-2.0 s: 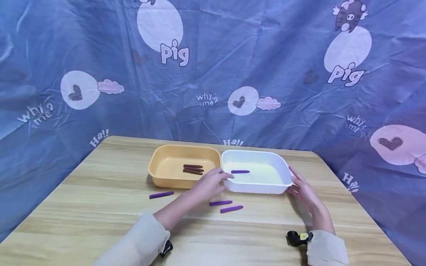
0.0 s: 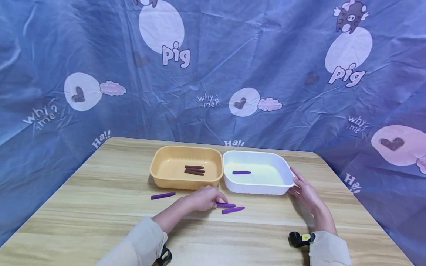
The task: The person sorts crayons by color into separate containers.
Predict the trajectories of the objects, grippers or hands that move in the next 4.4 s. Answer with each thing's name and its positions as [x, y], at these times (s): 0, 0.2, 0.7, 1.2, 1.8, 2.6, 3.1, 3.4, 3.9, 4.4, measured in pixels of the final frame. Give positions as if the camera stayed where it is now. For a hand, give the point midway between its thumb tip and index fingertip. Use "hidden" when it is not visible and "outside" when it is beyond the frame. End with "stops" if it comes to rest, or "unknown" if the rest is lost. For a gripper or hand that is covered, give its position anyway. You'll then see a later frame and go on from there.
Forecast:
purple crayon: [225, 205] [226, 204] [228, 200] [234, 197] [244, 184] [247, 169] [248, 165] [249, 162] [246, 165] [246, 166]
left hand: [226, 207] [226, 206] [227, 202] [234, 199] [243, 185] [247, 169] [249, 164] [249, 162] [247, 165] [248, 166]

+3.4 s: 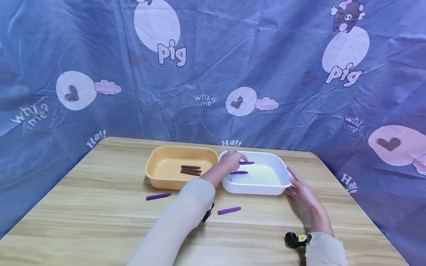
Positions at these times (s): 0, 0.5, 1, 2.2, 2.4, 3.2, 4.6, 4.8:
purple crayon: [246, 163] [243, 165] [243, 166] [241, 171] stops
left hand: [246, 162] [244, 165] [245, 166] [250, 172] [247, 179] [238, 204] [233, 212] [233, 209]

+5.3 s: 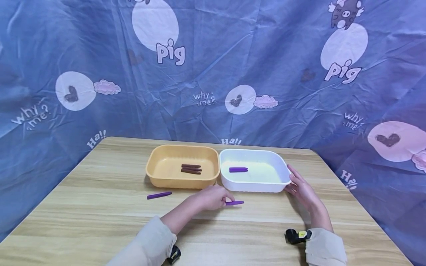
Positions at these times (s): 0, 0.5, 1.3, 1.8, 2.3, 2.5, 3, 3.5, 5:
purple crayon: [234, 203] [237, 196] [244, 176] [244, 168] [246, 167] [245, 169] [242, 170] [242, 172] [239, 174]
left hand: [233, 205] [237, 198] [244, 177] [245, 169] [246, 167] [246, 168] [243, 170] [241, 174] [201, 182]

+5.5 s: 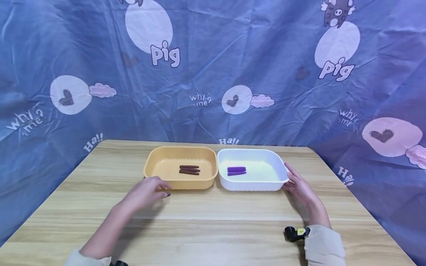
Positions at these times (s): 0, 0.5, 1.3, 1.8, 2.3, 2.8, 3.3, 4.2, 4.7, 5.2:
purple crayon: [164, 195] [164, 195] [159, 197] [158, 197] [161, 196] [168, 195] [183, 185] [205, 167] [213, 164] [225, 164]
left hand: [171, 193] [156, 196] [157, 200] [157, 201] [160, 200] [166, 196] [182, 187] [205, 169] [214, 166] [226, 166]

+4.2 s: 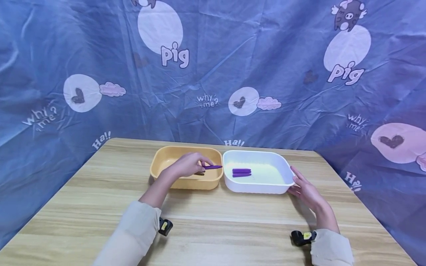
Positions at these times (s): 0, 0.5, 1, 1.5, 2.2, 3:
purple crayon: [212, 167] [220, 165] [231, 165] [238, 166] [247, 170] [248, 177]
left hand: [212, 169] [221, 167] [232, 167] [238, 167] [247, 171] [249, 176]

